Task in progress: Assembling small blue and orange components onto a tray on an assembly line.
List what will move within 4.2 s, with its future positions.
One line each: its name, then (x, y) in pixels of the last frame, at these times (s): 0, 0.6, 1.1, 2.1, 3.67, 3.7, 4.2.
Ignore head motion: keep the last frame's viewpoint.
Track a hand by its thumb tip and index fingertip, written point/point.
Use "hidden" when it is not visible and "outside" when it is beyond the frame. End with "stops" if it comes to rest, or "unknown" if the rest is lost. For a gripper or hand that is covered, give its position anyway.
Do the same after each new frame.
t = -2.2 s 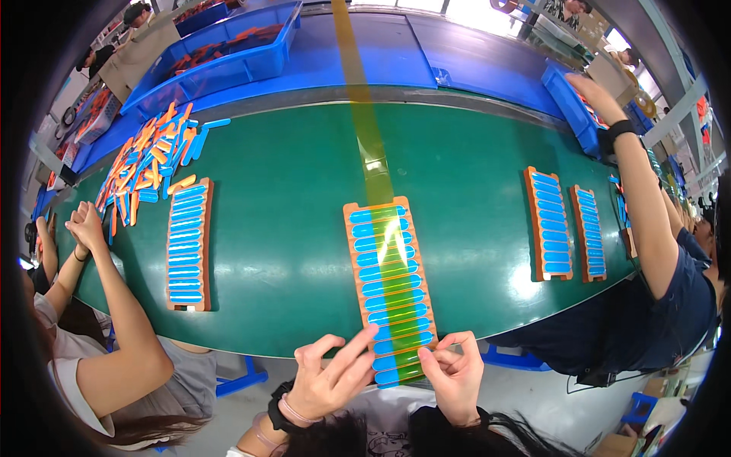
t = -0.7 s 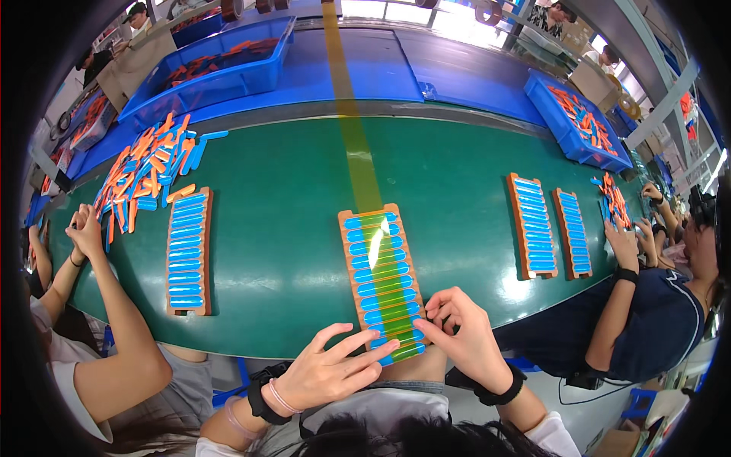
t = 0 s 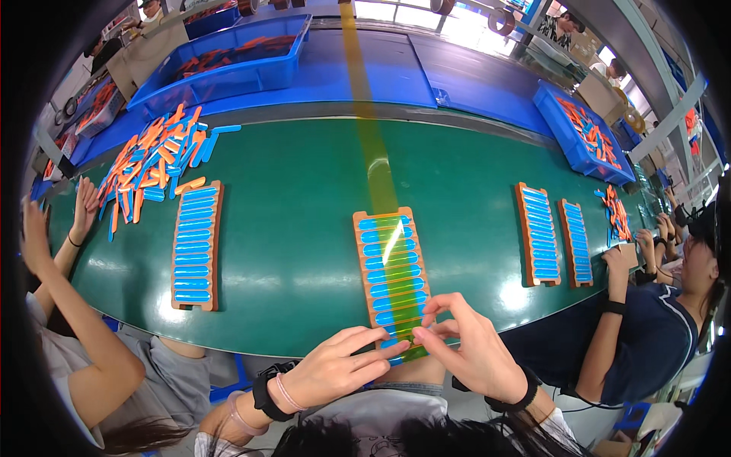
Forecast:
yellow tape strip with blue pieces: (397, 291) (399, 292) (397, 287) (395, 273) (446, 269) stops
orange grooved tray: (391, 280) (393, 281) (395, 284) (396, 285) (391, 285) (390, 285) (301, 140)
left hand: (376, 370)/(375, 366) (378, 369)/(375, 365) (366, 380)/(388, 358) (382, 145)/(385, 154) (375, 275)/(424, 256) (371, 290)/(421, 276) (283, 169)/(281, 138)
right hand: (419, 335)/(432, 310) (418, 307)/(434, 285) (407, 316)/(426, 293) (410, 317)/(417, 289) (497, 225)/(476, 190) (497, 231)/(477, 194) (531, 286)/(564, 251)

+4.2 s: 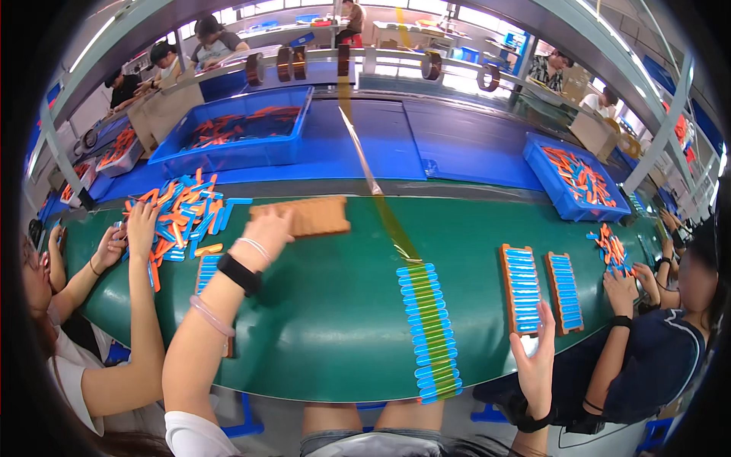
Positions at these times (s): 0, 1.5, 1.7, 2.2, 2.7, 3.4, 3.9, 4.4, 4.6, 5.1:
yellow tape strip with blue pieces: (428, 329) (428, 328) (416, 324) (297, 346) (336, 341) (398, 432) (393, 425) (394, 409) (392, 395) (388, 376)
orange grooved tray: (302, 217) (276, 213) stops
orange grooved tray: (521, 289) (520, 289) (520, 292) (384, 334) (372, 367) (372, 367) (367, 354) (380, 353) stops
left hand: (287, 240)/(286, 211) (411, 256)/(410, 260) (392, 233)/(405, 239) (254, 234)/(260, 240) (330, 266)/(331, 276) (385, 434)/(383, 429) (362, 419)/(345, 386) (373, 424)/(357, 389) (364, 421)/(365, 412) (356, 428)/(362, 424)
right hand: (512, 339)/(545, 303) (504, 339)/(550, 308) (505, 342)/(552, 309) (372, 394)/(429, 349) (365, 267)/(355, 281) (408, 429)/(405, 428) (401, 425)/(413, 407) (410, 413)/(426, 403) (409, 413)/(428, 401) (416, 412)/(431, 399)

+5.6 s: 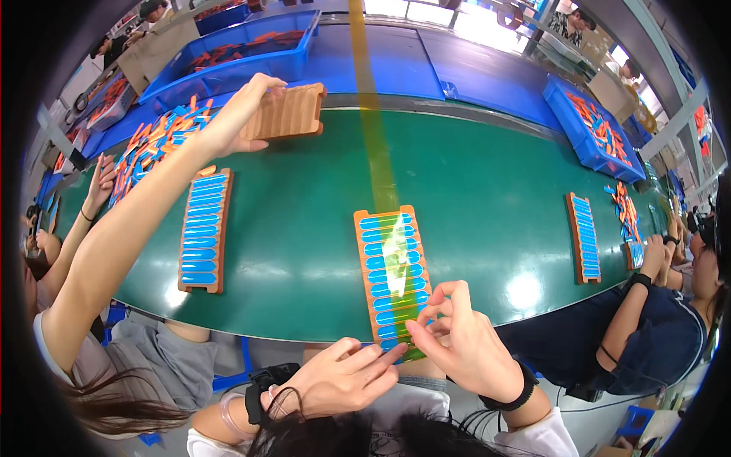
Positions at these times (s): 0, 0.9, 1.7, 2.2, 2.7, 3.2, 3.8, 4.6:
yellow tape strip with blue pieces: (397, 291) (398, 272) (401, 271) (401, 272) (317, 282) (317, 282) (337, 275) (400, 365)
orange grooved tray: (393, 278) (392, 279) (392, 279) (392, 279) (414, 256) (515, 136) (509, 138) (509, 138)
orange grooved tray: (204, 231) (204, 231) (204, 231) (204, 231) (204, 231) (205, 233) (275, 240) (363, 265)
left hand: (375, 377)/(377, 373) (385, 143)/(392, 153) (392, 166)/(394, 171) (379, 173)/(343, 163) (289, 306)/(260, 244) (234, 287)/(167, 263) (306, 307)/(231, 253) (358, 343)/(336, 295)
right hand: (412, 329)/(435, 302) (398, 325)/(417, 300) (381, 186)/(400, 175) (451, 205)/(462, 177) (381, 244)/(355, 193) (478, 154)/(465, 134) (375, 195)/(361, 210) (397, 365)/(399, 350)

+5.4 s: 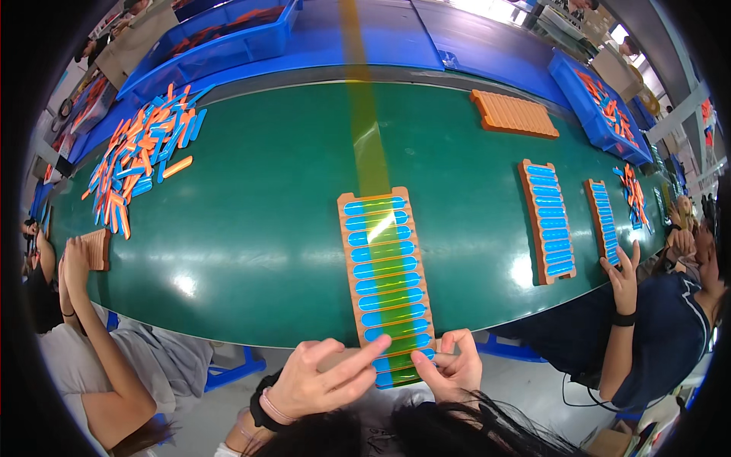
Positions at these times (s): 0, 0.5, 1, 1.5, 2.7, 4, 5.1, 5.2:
yellow tape strip with blue pieces: (393, 308) (391, 287) (388, 282) (382, 266) (420, 284) (405, 267) (410, 267) (412, 265)
orange grooved tray: (385, 272) (385, 272) (385, 272) (385, 272) (365, 274) (223, 124) stops
orange grooved tray: (547, 221) (547, 221) (547, 221) (547, 221) (547, 221) (515, 239) stops
left hand: (358, 364)/(364, 363) (360, 371)/(360, 376) (343, 236)/(364, 217) (372, 133)/(379, 139) (384, 307)/(400, 251) (380, 220)/(365, 178) (390, 184)/(384, 198) (394, 191)/(385, 203)
right hand: (412, 356)/(443, 342) (463, 327)/(486, 317) (384, 340)/(423, 317) (370, 309)/(407, 277) (452, 235)/(478, 173) (499, 315)/(560, 261) (492, 314)/(549, 262) (492, 312)/(550, 262)

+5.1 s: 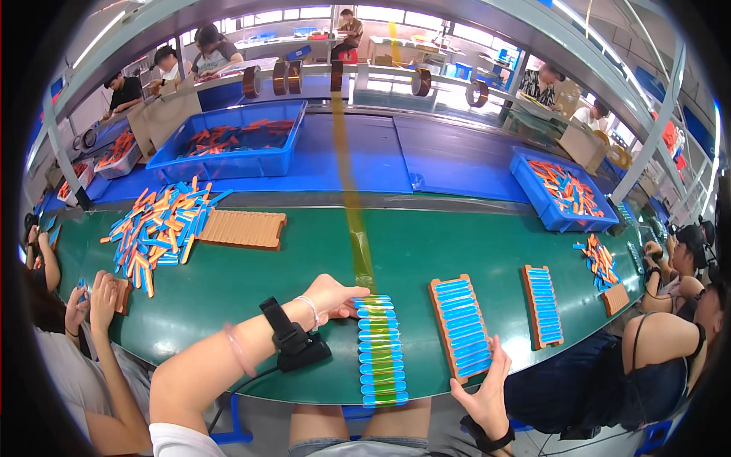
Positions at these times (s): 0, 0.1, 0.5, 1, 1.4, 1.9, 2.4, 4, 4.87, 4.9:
yellow tape strip with blue pieces: (380, 350) (382, 348) (376, 350) (258, 333) (288, 333) (345, 355) (384, 423) (364, 374) stops
orange grooved tray: (461, 327) (462, 326) (460, 327) (378, 330) (361, 353) stops
left hand: (366, 289)/(362, 300) (369, 294)/(363, 304) (366, 292)/(368, 300) (218, 243)/(235, 246) (264, 271)/(274, 276) (335, 320)/(341, 324) (351, 419)/(341, 402) (338, 419)/(335, 423) stops
right hand: (452, 385)/(498, 340) (452, 384)/(499, 340) (451, 386)/(502, 340) (370, 391)/(423, 342) (336, 355)/(345, 323) (353, 320)/(352, 325) (399, 428)/(396, 424) (387, 412)/(410, 404) stops

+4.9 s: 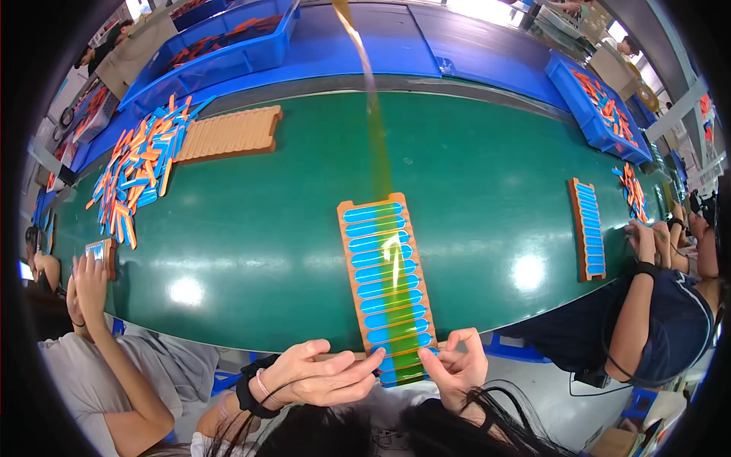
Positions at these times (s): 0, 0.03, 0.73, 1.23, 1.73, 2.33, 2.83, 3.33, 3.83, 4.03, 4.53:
yellow tape strip with blue pieces: (394, 303) (395, 303) (393, 304) (393, 291) (395, 287) (389, 284) (393, 282) (391, 271) (394, 275) (396, 274) (330, 265)
orange grooved tray: (386, 278) (386, 278) (386, 278) (384, 273) (386, 277) (384, 281) (385, 283) (385, 283) (385, 283) (385, 283) (395, 245)
left hand: (358, 373)/(363, 376) (359, 372)/(365, 375) (360, 365)/(391, 350) (360, 363)/(393, 346) (348, 364)/(352, 333) (351, 362)/(365, 327) (351, 157)/(337, 149) (384, 144)/(396, 154) (386, 163)/(382, 173) (380, 169)/(348, 165) (288, 174)/(312, 157)
right hand: (420, 356)/(448, 343) (420, 356)/(448, 343) (422, 353)/(448, 343) (408, 332)/(431, 308) (407, 342)/(432, 320) (402, 343)/(429, 322) (401, 345)/(424, 323) (391, 287)/(411, 259) (380, 176)/(403, 162) (445, 201)/(457, 164) (356, 259)/(339, 182)

